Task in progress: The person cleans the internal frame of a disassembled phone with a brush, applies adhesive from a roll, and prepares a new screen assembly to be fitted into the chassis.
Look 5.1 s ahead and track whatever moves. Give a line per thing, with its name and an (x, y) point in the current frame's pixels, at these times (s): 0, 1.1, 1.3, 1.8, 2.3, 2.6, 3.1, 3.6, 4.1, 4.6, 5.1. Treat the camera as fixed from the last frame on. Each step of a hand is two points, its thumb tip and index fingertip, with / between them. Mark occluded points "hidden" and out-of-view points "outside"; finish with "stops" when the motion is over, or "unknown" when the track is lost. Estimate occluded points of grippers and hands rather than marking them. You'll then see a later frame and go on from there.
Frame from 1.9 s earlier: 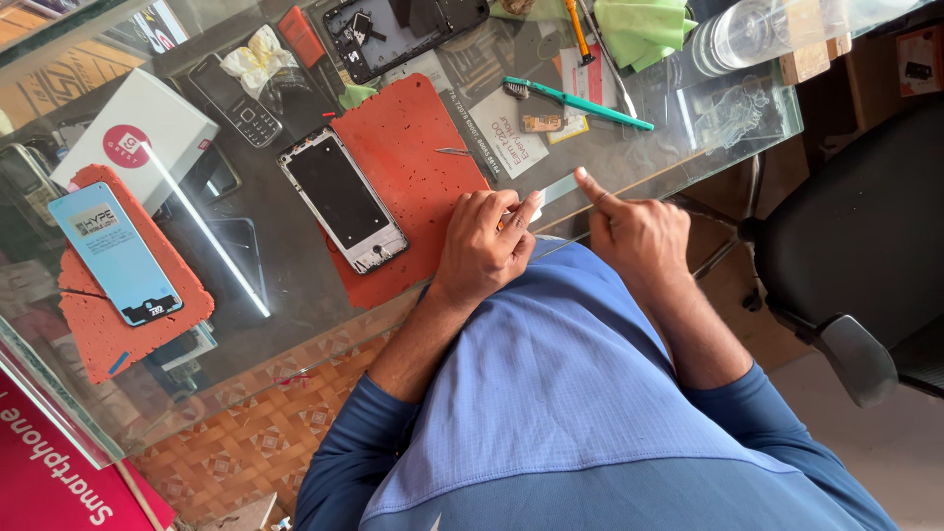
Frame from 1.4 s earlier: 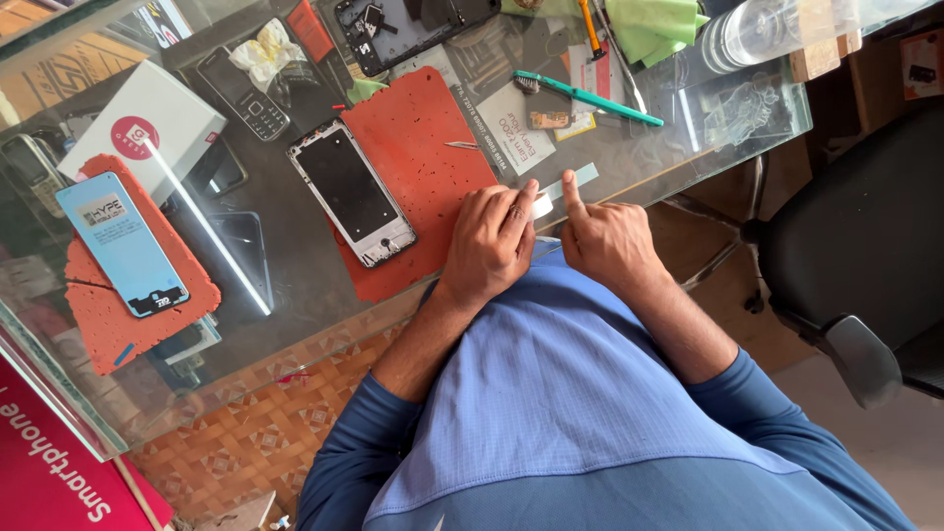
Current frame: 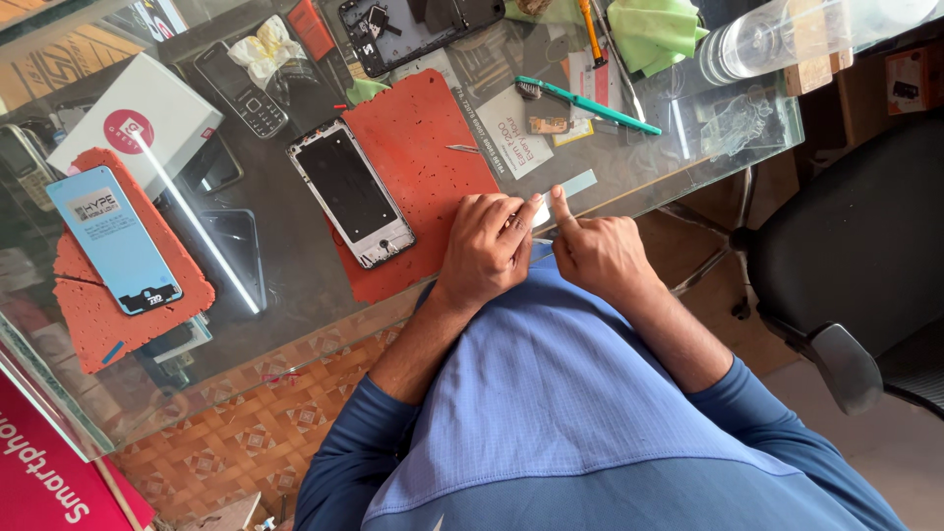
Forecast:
small metal blade: (463, 148) (463, 148) (463, 148) (463, 148) (463, 157) (509, 146) (549, 177) (587, 207) (561, 205) (557, 205) (606, 190)
left hand: (528, 223)/(538, 190) (521, 232)/(533, 202) (521, 233)/(533, 203) (527, 238)/(539, 207) (535, 239)/(536, 221) (536, 238)/(537, 211) (544, 236)/(546, 206) (541, 230)/(546, 199) stops
right hand: (561, 235)/(556, 188) (579, 235)/(579, 181) (556, 247)/(547, 197) (573, 230)/(564, 223) (477, 162)/(491, 157) (514, 160)/(525, 151) (636, 197)/(635, 190) (585, 221)/(593, 213) (565, 221)/(567, 207) (561, 224)/(563, 207) (605, 206)/(612, 203)

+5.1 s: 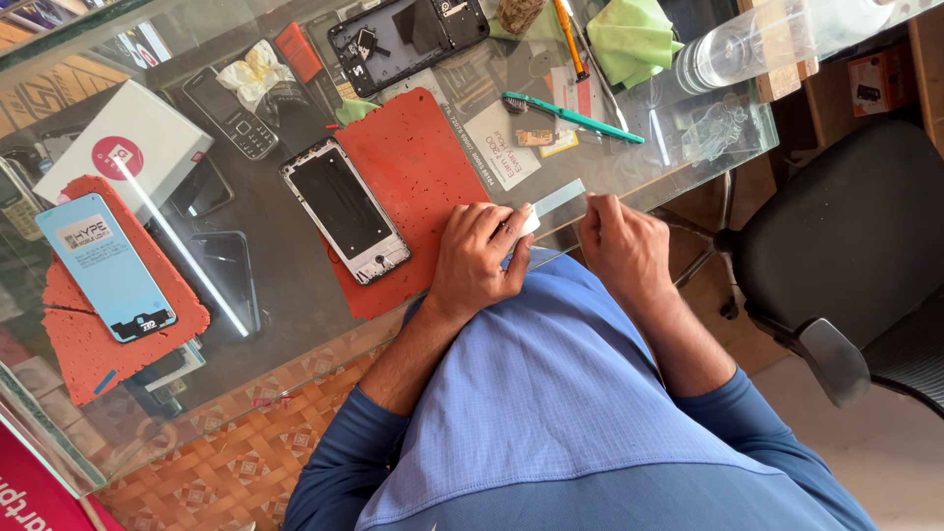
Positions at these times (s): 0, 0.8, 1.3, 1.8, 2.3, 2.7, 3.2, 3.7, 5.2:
small white tape roll: (527, 221) (526, 222) (518, 226) (500, 231) (513, 233) (510, 252) (501, 182) (508, 179) (502, 186)
left hand: (529, 235)/(529, 205) (528, 234)/(529, 203) (538, 223)/(519, 214) (483, 240)/(485, 235) (502, 268)/(496, 253) (505, 275)/(503, 261) (507, 207)/(494, 195) (509, 208)/(503, 186) (470, 244)/(474, 246)
right hand: (587, 210)/(594, 208) (588, 216)/(590, 204) (587, 176)/(586, 168) (522, 196)/(512, 176) (507, 255)/(484, 231) (520, 231)/(496, 239) (595, 192)/(586, 172) (593, 203)/(589, 191) (502, 218)/(511, 214)

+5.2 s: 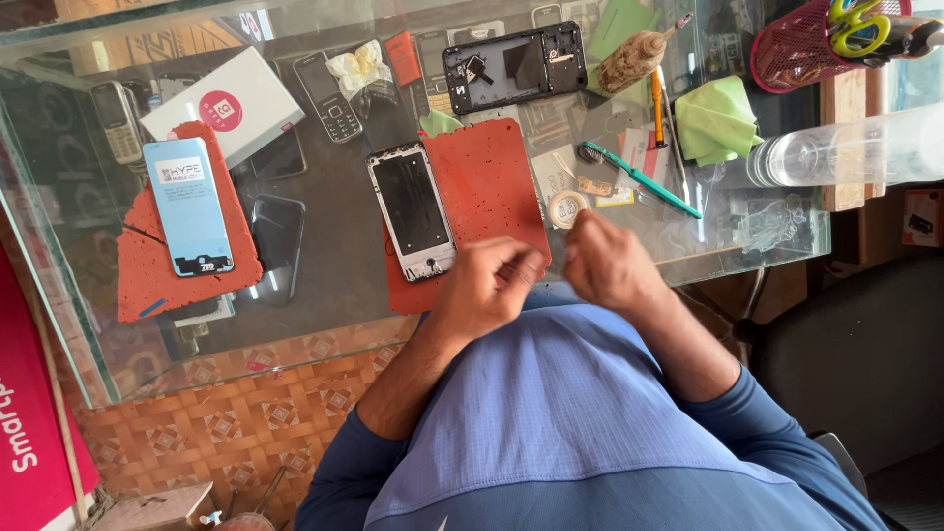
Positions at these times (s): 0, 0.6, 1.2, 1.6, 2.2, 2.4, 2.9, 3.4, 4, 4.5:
light blue phone screen assembly: (189, 207) (189, 207) (189, 207) (183, 209) (189, 204) (338, 224) (536, 261) (540, 261) stops
white and black phone frame: (411, 211) (419, 206) (432, 216) stops
left hand: (537, 258)/(538, 261) (455, 203)/(361, 161) (395, 195)/(363, 175) (226, 215)/(140, 216) (219, 203)/(176, 198) (342, 237)/(333, 186) (502, 259)/(532, 228) (503, 247)/(554, 248) (502, 251)/(559, 265) (492, 247)/(560, 254)
right hand: (568, 243)/(579, 241) (675, 189)/(676, 183) (620, 234)/(618, 227) (626, 234)/(626, 227) (617, 234)/(617, 227) (594, 244)/(594, 221) (546, 253)/(579, 174) (575, 197)/(584, 189) (590, 191)/(594, 178) (599, 204)/(616, 180)

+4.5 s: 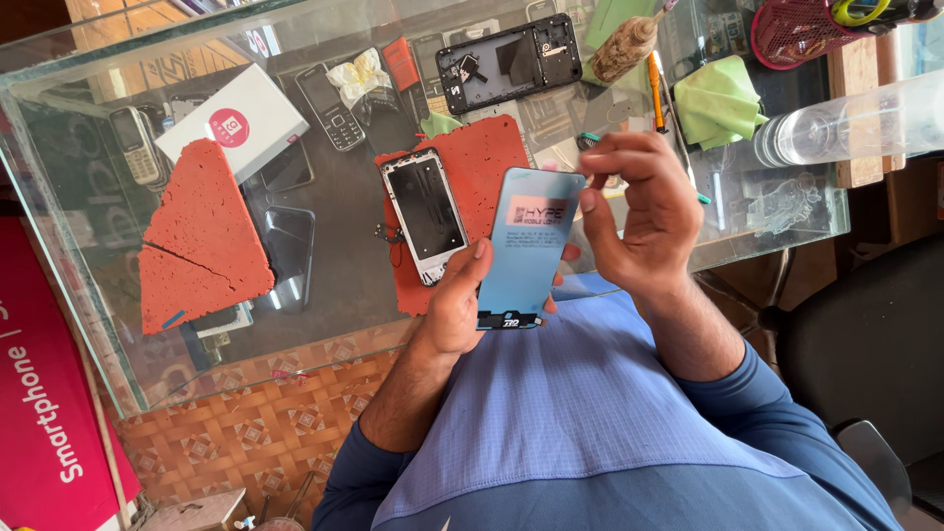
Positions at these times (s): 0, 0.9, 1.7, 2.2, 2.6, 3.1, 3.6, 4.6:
light blue phone screen assembly: (527, 248) (512, 229) (517, 229) (483, 232) (468, 236) (465, 206) (495, 199) (520, 269)
clear protective film with printed text: (531, 239) (516, 220) (522, 220) (629, 120) (693, 83) (712, 39) stops
left hand: (478, 238)/(549, 242) (445, 225)/(536, 204) (448, 222)/(536, 217) (448, 223)/(504, 211) (430, 225)/(481, 205) (463, 210)/(461, 166) (444, 230)/(480, 199) (505, 216)/(497, 195)
right hand: (579, 187)/(592, 161) (511, 270)/(531, 177) (542, 215)/(546, 189) (669, 119)/(668, 114) (725, 100)/(715, 62) (611, 204)/(610, 194) (561, 220)/(561, 223) (682, 204)/(676, 194)

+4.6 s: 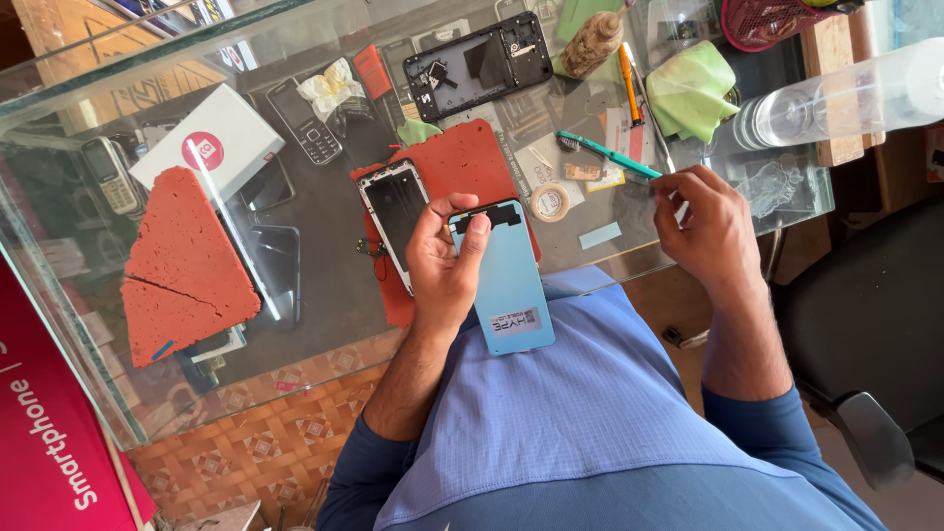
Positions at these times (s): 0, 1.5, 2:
right hand: (662, 197)/(656, 187) (620, 246)/(623, 215) (620, 235)/(624, 232)

